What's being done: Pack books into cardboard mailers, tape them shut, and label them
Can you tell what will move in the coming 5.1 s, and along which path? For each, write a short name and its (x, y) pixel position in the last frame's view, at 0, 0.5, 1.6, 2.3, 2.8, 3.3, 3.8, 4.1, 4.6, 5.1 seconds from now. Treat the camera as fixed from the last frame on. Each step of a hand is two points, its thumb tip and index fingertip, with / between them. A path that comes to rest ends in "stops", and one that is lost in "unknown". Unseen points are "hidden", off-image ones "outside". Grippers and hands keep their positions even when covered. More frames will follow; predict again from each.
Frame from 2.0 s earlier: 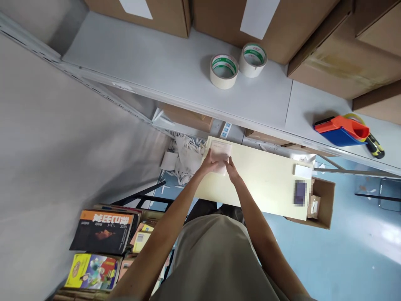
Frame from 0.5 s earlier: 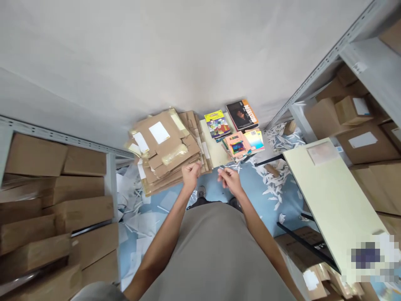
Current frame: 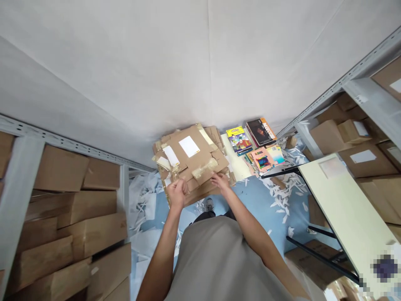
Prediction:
small cardboard mailer box with white labels: (191, 156) (188, 149) (334, 209) (382, 214) (363, 198) (379, 201) (370, 206) (369, 204) (360, 207) (359, 208)
left hand: (187, 176)/(179, 190) (167, 170)/(159, 188) (325, 185)/(314, 178) (372, 188)/(365, 185) (376, 176)/(363, 177) (386, 179)/(366, 180) (387, 191)/(364, 185) (381, 193)/(363, 184) (364, 196)/(371, 182) (364, 196)/(365, 192)
right hand: (210, 171)/(214, 175) (223, 163)/(225, 163) (384, 252)/(370, 247) outside outside/(381, 219) outside outside/(395, 229) outside/(398, 229) (393, 227)/(386, 227) (396, 229)/(396, 226)

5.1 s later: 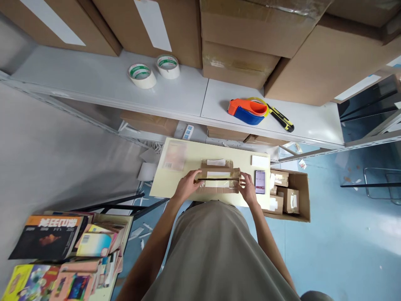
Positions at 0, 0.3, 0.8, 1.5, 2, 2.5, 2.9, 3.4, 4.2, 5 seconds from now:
orange and blue tape dispenser: (248, 110) (248, 110) (248, 110) (248, 110) (246, 110) (217, 157) (201, 173) (196, 184) hidden (217, 182)
left hand: (202, 181)/(202, 172) (203, 180)/(202, 175) (201, 178)/(201, 175) (233, 138)/(235, 136) (232, 142)/(236, 138) (215, 174)/(211, 171) (195, 185)/(197, 182) (183, 176)/(186, 180) (195, 181)/(199, 185) (198, 175)/(199, 179)
right hand: (236, 182)/(238, 172) (235, 181)/(236, 176) (236, 178)/(238, 178) (253, 130)/(254, 119) (244, 119)/(248, 111) (215, 169)/(222, 162) (196, 184)/(205, 175) (194, 194)/(202, 185) unknown

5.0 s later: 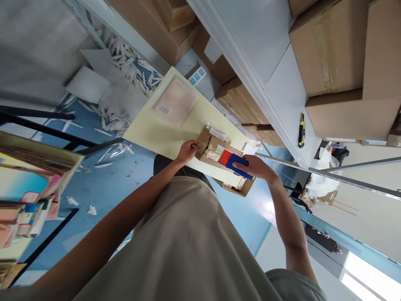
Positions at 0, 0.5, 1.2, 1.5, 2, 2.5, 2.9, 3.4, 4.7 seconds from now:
orange and blue tape dispenser: (236, 164) (234, 166) (234, 164) (254, 173) (259, 177) (251, 174) (249, 170) (240, 168) (283, 134)
left hand: (202, 143)/(200, 147) (204, 144)/(199, 147) (211, 147)/(208, 150) (207, 147)/(205, 149) (209, 149)/(207, 151) (209, 149)/(205, 151) (210, 149)/(206, 151) (210, 149)/(206, 151) (299, 146)/(302, 142)
right hand: (231, 164)/(240, 167) (229, 167)/(240, 170) (230, 166)/(238, 168) (252, 175)/(257, 177) (261, 180)/(263, 181) (253, 177)/(254, 176) (252, 173)/(253, 172) (244, 171)/(246, 167) (290, 144)/(294, 144)

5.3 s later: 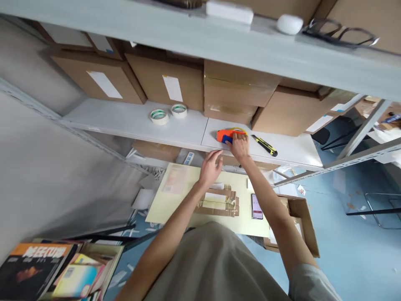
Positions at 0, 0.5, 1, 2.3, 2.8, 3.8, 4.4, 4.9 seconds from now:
small cardboard mailer box with white labels: (217, 201) (215, 199) (216, 199) (218, 190) (218, 189) (216, 197) stops
left hand: (220, 158)/(223, 151) (199, 199)/(198, 196) (199, 197)/(198, 198) (200, 187)/(198, 183) (196, 191)/(197, 189) (198, 204)/(197, 201) (192, 210)/(192, 205) (172, 194)/(172, 189)
right hand: (227, 140)/(233, 134) (229, 200)/(236, 193) (231, 202)/(234, 202) (240, 194)/(238, 193) (245, 197)/(236, 197) (230, 196)/(229, 195) (230, 181)/(227, 182) (190, 180)/(188, 180)

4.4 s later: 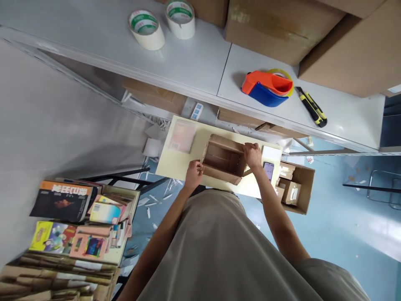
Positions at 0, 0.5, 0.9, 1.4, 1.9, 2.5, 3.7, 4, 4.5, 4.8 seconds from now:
plastic-wrapped pale pink book: (182, 135) (182, 135) (182, 136) (180, 135) (177, 138) (236, 143) (234, 163) (228, 161) stops
left hand: (200, 172)/(201, 167) (178, 152)/(177, 146) (174, 145)/(175, 139) (173, 146)/(175, 139) (166, 138)/(171, 132) (220, 142)/(225, 136) (218, 162)/(227, 157) (201, 158)/(197, 152) (202, 161)/(200, 159) (203, 162)/(202, 158)
right hand: (245, 148)/(241, 148) (199, 142)/(196, 140) (187, 142)/(191, 141) (186, 142)/(188, 140) unknown

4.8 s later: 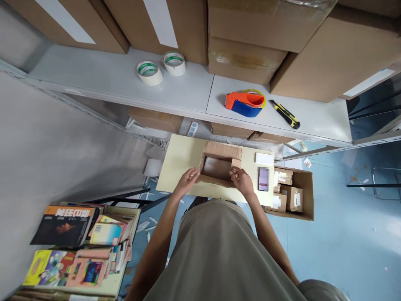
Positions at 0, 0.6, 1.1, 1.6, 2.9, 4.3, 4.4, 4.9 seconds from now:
orange and blue tape dispenser: (245, 103) (245, 103) (245, 103) (245, 103) (245, 103) (209, 160) (208, 165) (201, 178)
left hand: (200, 172)/(199, 169) (205, 166)/(201, 157) (207, 164)/(205, 147) (207, 168)/(205, 161) (216, 151)/(215, 145) (203, 174)/(205, 171) (198, 173)/(202, 167) (174, 178)/(184, 170)
right hand: (232, 173)/(232, 168) (237, 171)/(237, 169) (236, 169)/(244, 155) (235, 172)/(236, 168) (247, 158)/(247, 149) (205, 168)/(212, 168) (204, 173)/(212, 171) (199, 188)/(209, 182)

